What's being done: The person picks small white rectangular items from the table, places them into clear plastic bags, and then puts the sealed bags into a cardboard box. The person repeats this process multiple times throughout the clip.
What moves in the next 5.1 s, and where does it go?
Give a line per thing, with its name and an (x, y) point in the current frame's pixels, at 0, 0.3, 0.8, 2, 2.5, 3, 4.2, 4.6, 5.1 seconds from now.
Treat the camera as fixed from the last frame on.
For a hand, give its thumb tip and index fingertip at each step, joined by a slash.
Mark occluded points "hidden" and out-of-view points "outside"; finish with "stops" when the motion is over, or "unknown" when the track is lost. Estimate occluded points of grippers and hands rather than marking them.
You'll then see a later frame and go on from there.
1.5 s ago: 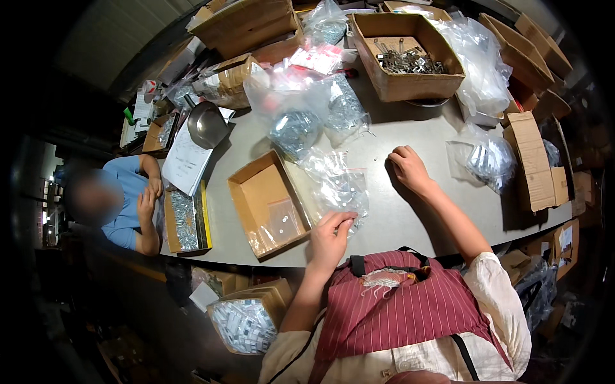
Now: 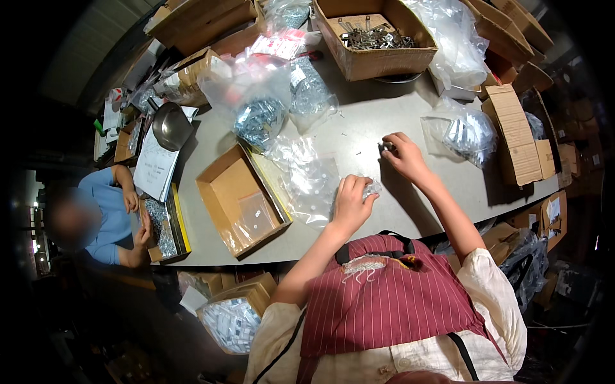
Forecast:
small clear zip bag: (370, 190) (363, 194) (358, 195) (339, 178) (339, 178) hidden hidden hidden hidden
small clear zip bag: (255, 213) (255, 213) (255, 213) (258, 212) (261, 208) (284, 201) (343, 191) (351, 196) (353, 197)
left hand: (375, 194)/(369, 184) (371, 198)/(364, 188) (365, 201)/(357, 188) (255, 193)/(235, 198) (267, 194)/(259, 192) (290, 193)/(287, 185) (338, 201)/(342, 193) (354, 208)/(352, 208) (359, 205)/(356, 204)
right hand: (387, 151)/(385, 141) (377, 146)/(375, 141) (360, 167)/(358, 162) (352, 151)/(345, 146) (334, 179)/(325, 161) (332, 149)/(327, 137) (374, 150)/(367, 145) (388, 165)/(384, 159) (391, 152)/(388, 143)

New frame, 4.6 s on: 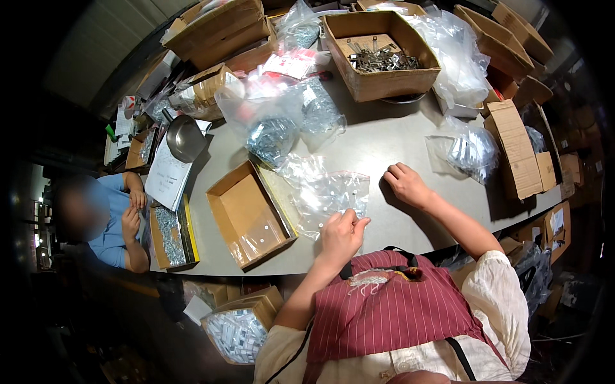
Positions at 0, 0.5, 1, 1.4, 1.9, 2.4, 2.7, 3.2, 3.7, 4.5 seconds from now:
small clear zip bag: (357, 213) (360, 213) (381, 215) (377, 214) (351, 225) (354, 225) (353, 227) (357, 215) (362, 211) (352, 190)
small metal screws: hidden (390, 166) (391, 188) (381, 204) hidden hidden hidden hidden hidden hidden
left hand: (361, 225)/(359, 224) (365, 221)/(363, 220) (381, 211)/(376, 207) (378, 213)/(374, 205) (352, 220)/(351, 213) (353, 218)/(352, 213) (352, 220)/(351, 215) (359, 222)/(356, 214) (356, 227)/(350, 229) (274, 217)/(269, 213)
right hand: (394, 183)/(390, 177) (396, 170)/(393, 162) (395, 189)/(391, 178) (391, 203)/(385, 195) (377, 198)/(374, 191) (386, 201)/(384, 193) (385, 198)/(383, 192) (369, 217)/(369, 212) (354, 200)/(360, 193) (344, 154)/(339, 146)

